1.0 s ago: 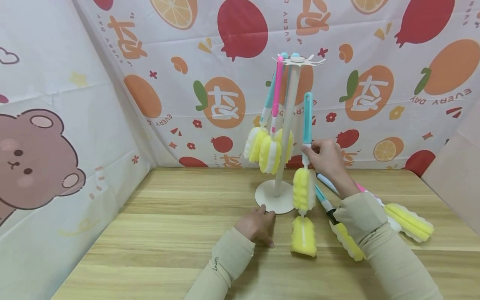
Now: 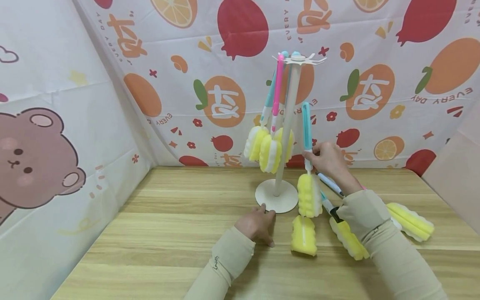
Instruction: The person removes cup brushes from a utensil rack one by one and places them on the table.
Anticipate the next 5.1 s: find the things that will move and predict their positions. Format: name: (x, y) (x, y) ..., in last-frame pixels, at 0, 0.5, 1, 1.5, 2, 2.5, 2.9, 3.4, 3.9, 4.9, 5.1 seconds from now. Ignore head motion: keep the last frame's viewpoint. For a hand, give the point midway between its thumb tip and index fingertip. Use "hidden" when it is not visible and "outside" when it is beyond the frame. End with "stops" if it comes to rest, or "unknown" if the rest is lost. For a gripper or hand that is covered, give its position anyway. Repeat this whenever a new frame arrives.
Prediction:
teal-handled yellow sponge cup brush: (308, 166) (309, 171) (309, 176) (309, 182) (309, 186) (312, 190) (313, 193) (318, 195) (321, 195) (320, 209) (318, 211)
right hand: (294, 158) (294, 164) (295, 170) (295, 176) (294, 179) (297, 181) (298, 182) (302, 184) (306, 184) (308, 195) (308, 196)

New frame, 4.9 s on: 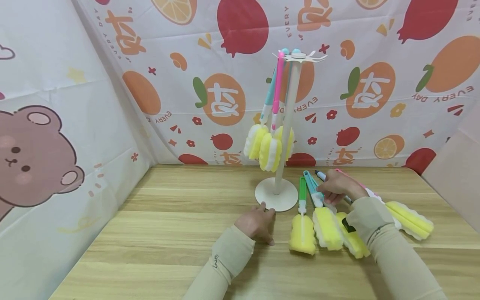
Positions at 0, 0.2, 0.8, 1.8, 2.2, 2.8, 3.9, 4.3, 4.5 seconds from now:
right hand: (308, 193) (307, 194) (307, 190) (301, 171) (300, 164) (296, 156) (290, 144) (284, 140) (281, 139)

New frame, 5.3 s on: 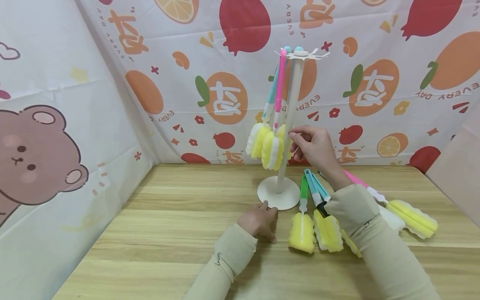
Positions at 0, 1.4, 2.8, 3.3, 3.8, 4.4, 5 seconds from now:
right hand: (276, 133) (266, 126) (262, 125) (264, 131) (262, 132) (265, 134) (268, 134)

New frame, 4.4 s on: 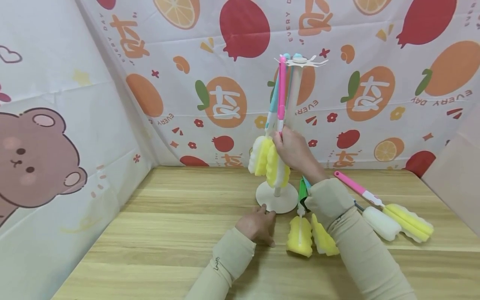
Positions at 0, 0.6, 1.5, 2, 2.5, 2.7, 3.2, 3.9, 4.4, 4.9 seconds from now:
pink-handled yellow sponge cup brush: (281, 122) (282, 123) (278, 121) (276, 120) (277, 121) (277, 121) (274, 122) (281, 137) (288, 137) (295, 137)
right hand: (264, 137) (267, 138) (263, 136) (263, 136) (262, 135) (262, 135) (261, 138) (267, 144) (273, 143) (284, 140)

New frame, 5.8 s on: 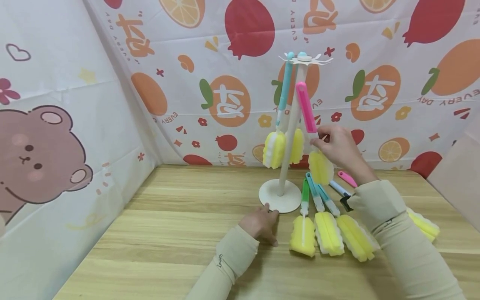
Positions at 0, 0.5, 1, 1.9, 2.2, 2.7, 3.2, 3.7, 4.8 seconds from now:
pink-handled yellow sponge cup brush: (313, 137) (320, 139) (324, 141) (333, 150) (334, 151) (335, 157) (338, 161) (342, 162) (357, 172)
right hand: (300, 139) (306, 140) (310, 143) (319, 150) (320, 150) (322, 157) (324, 163) (327, 164) (332, 170)

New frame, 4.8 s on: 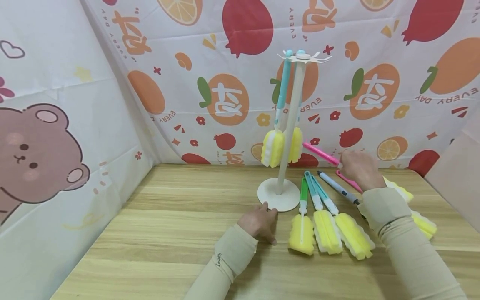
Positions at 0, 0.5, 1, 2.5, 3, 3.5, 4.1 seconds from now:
pink-handled yellow sponge cup brush: (355, 171) (359, 180) (361, 184) hidden (363, 191) (363, 189) (364, 187)
right hand: (331, 169) (332, 173) (334, 184) unknown

